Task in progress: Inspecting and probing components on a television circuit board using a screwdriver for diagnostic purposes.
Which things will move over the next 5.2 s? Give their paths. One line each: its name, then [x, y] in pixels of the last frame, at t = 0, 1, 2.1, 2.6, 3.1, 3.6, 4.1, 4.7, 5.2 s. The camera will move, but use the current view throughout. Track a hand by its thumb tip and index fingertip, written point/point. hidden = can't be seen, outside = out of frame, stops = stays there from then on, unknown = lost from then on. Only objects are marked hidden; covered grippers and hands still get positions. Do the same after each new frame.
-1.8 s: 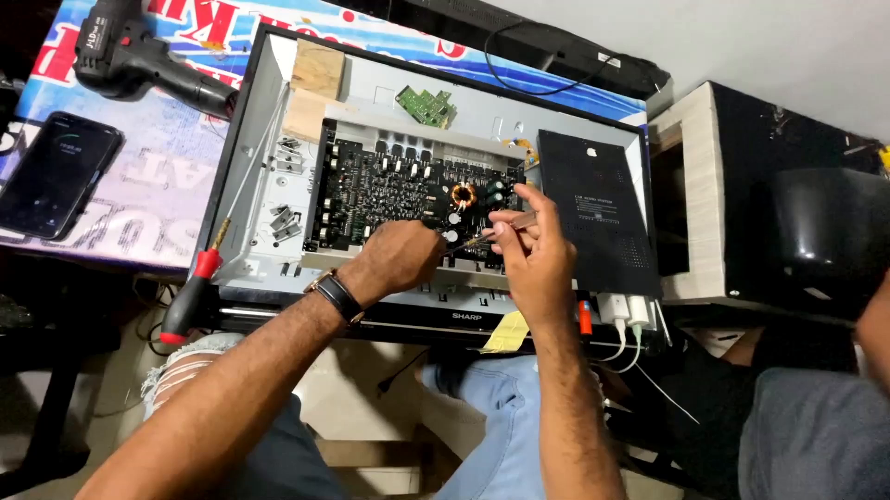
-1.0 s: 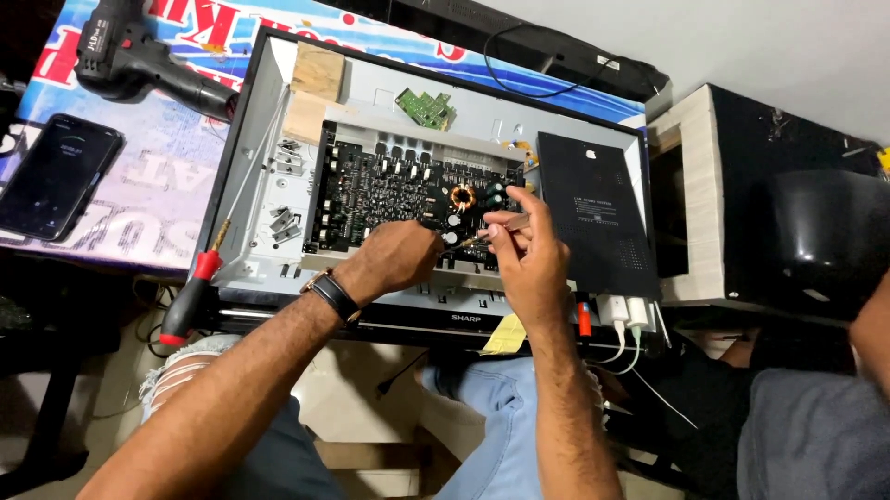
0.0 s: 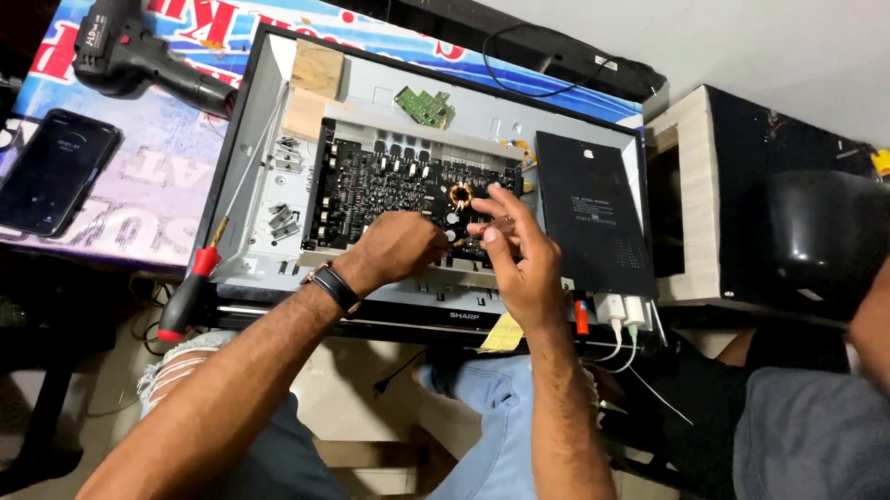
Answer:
screwdriver with clear and red handle: [477, 232] [476, 230] [462, 230] [459, 230] [454, 235] [451, 237] [457, 237] [461, 229] [457, 228]
right hand: [489, 230]/[491, 190] [480, 229]/[488, 197] [464, 232]/[468, 199] [461, 234]/[462, 198] [455, 241]/[451, 202] [448, 236]/[450, 206] [453, 232]/[460, 221] [464, 224]/[466, 212] [451, 218]/[465, 216]

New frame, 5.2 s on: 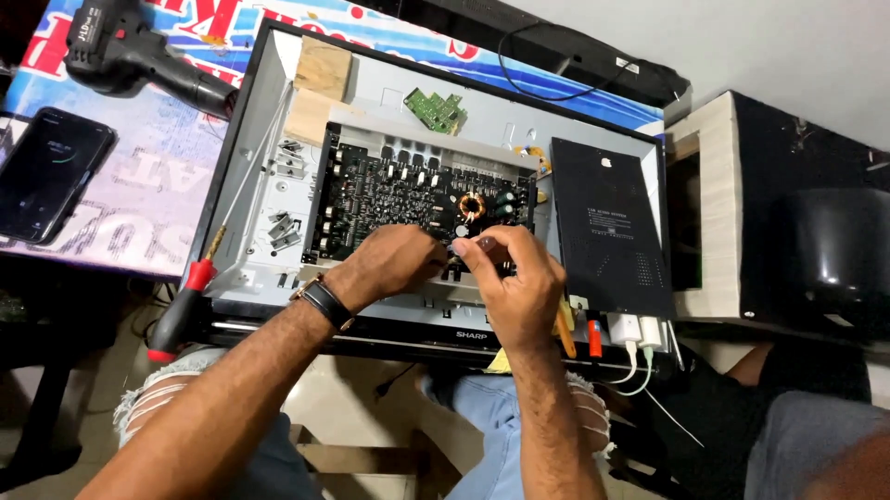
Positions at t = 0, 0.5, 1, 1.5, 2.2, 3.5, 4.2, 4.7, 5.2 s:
screwdriver with clear and red handle: [469, 249] [473, 241] [476, 251] [482, 250] [488, 254] [485, 255] [477, 249] [478, 255] [474, 256]
left hand: [437, 271]/[427, 273] [443, 271]/[431, 273] [441, 271]/[431, 272] [444, 267]/[425, 270] [444, 274]/[430, 274] [433, 268]/[428, 275] [459, 265]/[449, 273] [452, 259]/[447, 267] [452, 257]/[451, 266]
right hand: [462, 238]/[478, 236] [479, 231]/[479, 209] [484, 247]/[466, 217] [486, 248]/[492, 206] [491, 245]/[486, 228] [481, 246]/[487, 223] [483, 249]/[478, 215] [488, 252]/[482, 214] [484, 244]/[471, 225]

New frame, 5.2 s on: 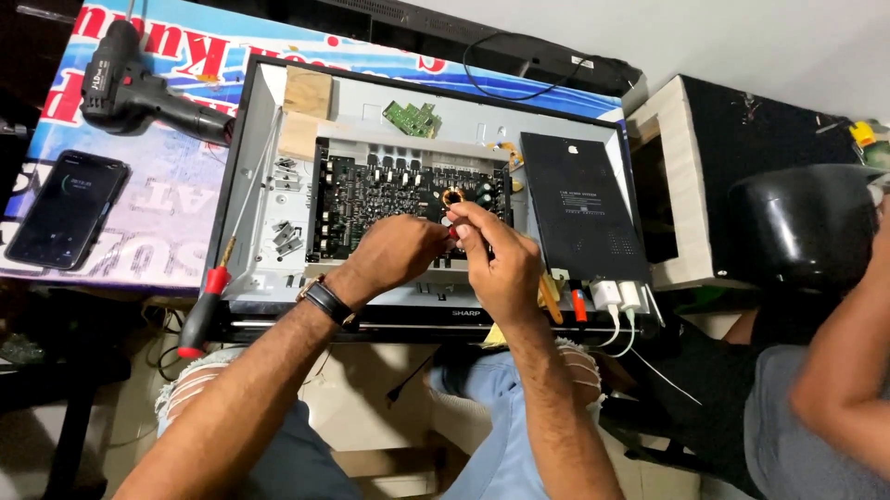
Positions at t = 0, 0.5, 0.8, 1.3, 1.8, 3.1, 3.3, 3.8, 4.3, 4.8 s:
screwdriver with clear and red handle: [456, 233] [455, 233] [456, 233] [453, 234] [472, 240] [511, 228] [502, 227] stops
left hand: [441, 245]/[440, 254] [441, 250]/[441, 257] [441, 249]/[443, 259] [442, 257]/[439, 261] [302, 213]/[289, 215] [302, 253]/[300, 252] [366, 252]/[356, 268] [399, 251]/[396, 256] stops
right hand: [463, 222]/[450, 206] [465, 224]/[455, 208] [464, 224]/[458, 209] [454, 235]/[455, 207] [485, 233]/[496, 204] [544, 221]/[556, 184] [563, 216]/[580, 180] [573, 216]/[581, 187] [567, 216]/[575, 186] [562, 215]/[568, 185]

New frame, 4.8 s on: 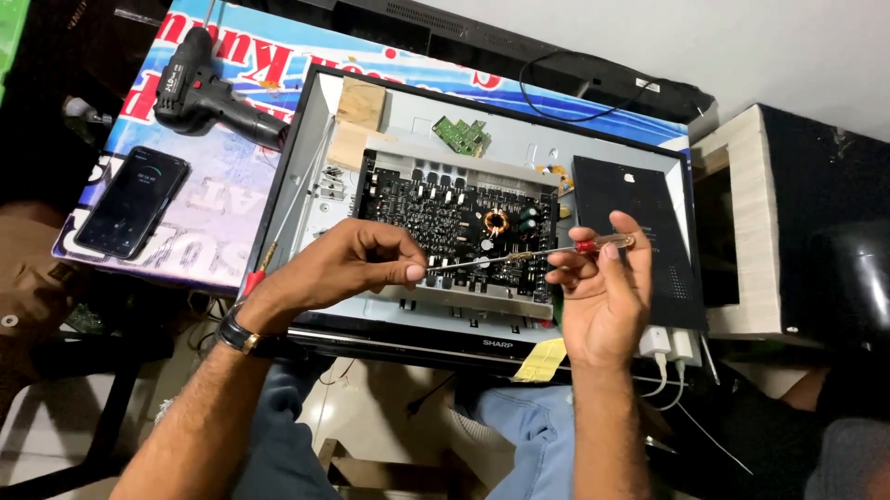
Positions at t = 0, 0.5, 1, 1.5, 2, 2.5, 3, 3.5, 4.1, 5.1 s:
screwdriver with clear and red handle: [542, 253] [540, 254] [524, 257] [500, 256] [496, 251] [494, 250] [475, 259] [448, 265] [439, 264] [408, 266]
left hand: [429, 277]/[424, 280] [424, 278]/[421, 282] [414, 266]/[401, 274] [391, 244]/[384, 253] [384, 248]/[387, 246] [384, 253]/[390, 244] [350, 243]/[347, 226] [345, 233]/[341, 218] [342, 242]/[343, 225] [386, 276]/[380, 271]
right hand: [611, 249]/[620, 218] [609, 248]/[616, 221] [582, 245]/[591, 235] [540, 256]/[547, 248] [539, 247]/[538, 247] [540, 247]/[539, 248] [510, 250]/[514, 251] [476, 253]/[485, 254] [459, 253]/[473, 253] [406, 256]/[418, 232]

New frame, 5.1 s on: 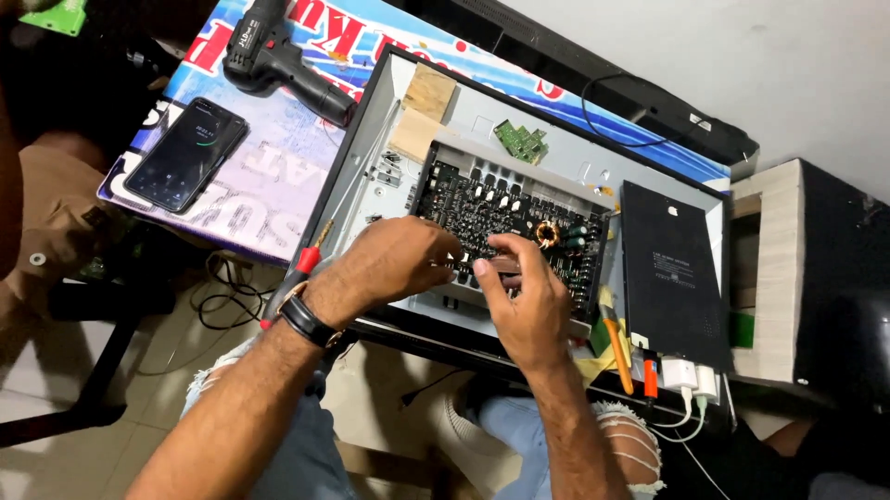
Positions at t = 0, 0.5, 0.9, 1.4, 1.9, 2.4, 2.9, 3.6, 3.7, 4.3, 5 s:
screwdriver with clear and red handle: [480, 268] [459, 242] [458, 244] [453, 247] [459, 251] [459, 249] [454, 250] [453, 252] [456, 254] [444, 255] hidden
left hand: [452, 273]/[445, 267] [445, 252]/[432, 258] [441, 254]/[427, 260] [438, 255]/[426, 265] [433, 258]/[428, 267] [433, 255]/[434, 263] [430, 256]/[429, 264] [435, 259]/[432, 267] [431, 259]/[426, 266] [428, 265]/[420, 271] [425, 269]/[417, 271]
right hand: [482, 258]/[493, 235] [466, 242]/[451, 210] [461, 245]/[451, 202] [454, 249]/[446, 221] [459, 248]/[473, 243] [461, 252]/[479, 224] [461, 257]/[458, 226] [455, 252]/[454, 237] [454, 259]/[456, 225] [443, 258]/[442, 247] [448, 258]/[438, 247]

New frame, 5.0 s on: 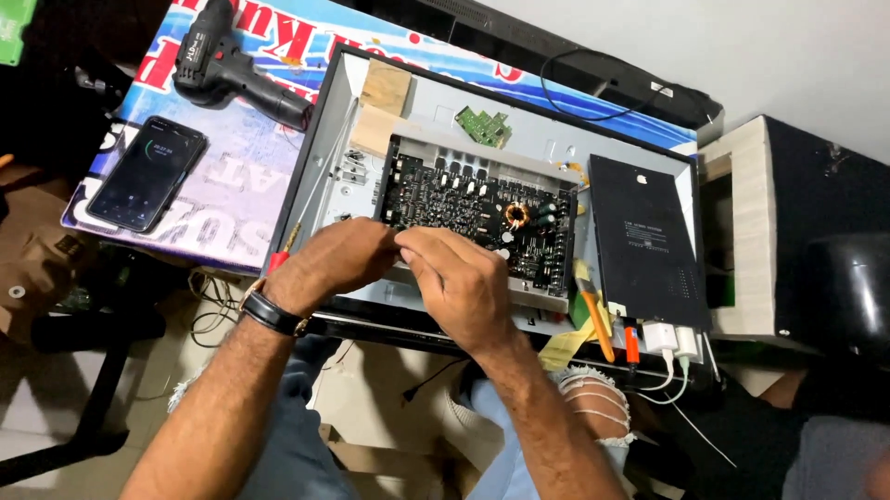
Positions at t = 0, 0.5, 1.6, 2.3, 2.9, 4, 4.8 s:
screwdriver with clear and red handle: hidden hidden [558, 272] [569, 270] [559, 267] [588, 270] [583, 269]
left hand: [394, 263]/[388, 266] [401, 256]/[395, 264] [347, 231]/[347, 230] [343, 223]/[341, 222] [350, 237]/[349, 234] [357, 227]/[351, 226] [409, 230]/[412, 228]
right hand: [406, 248]/[394, 238] [415, 245]/[404, 239] [548, 254]/[557, 224] [561, 248]/[568, 224] [547, 246]/[556, 221] [584, 242]/[589, 221] [551, 248]/[557, 227]

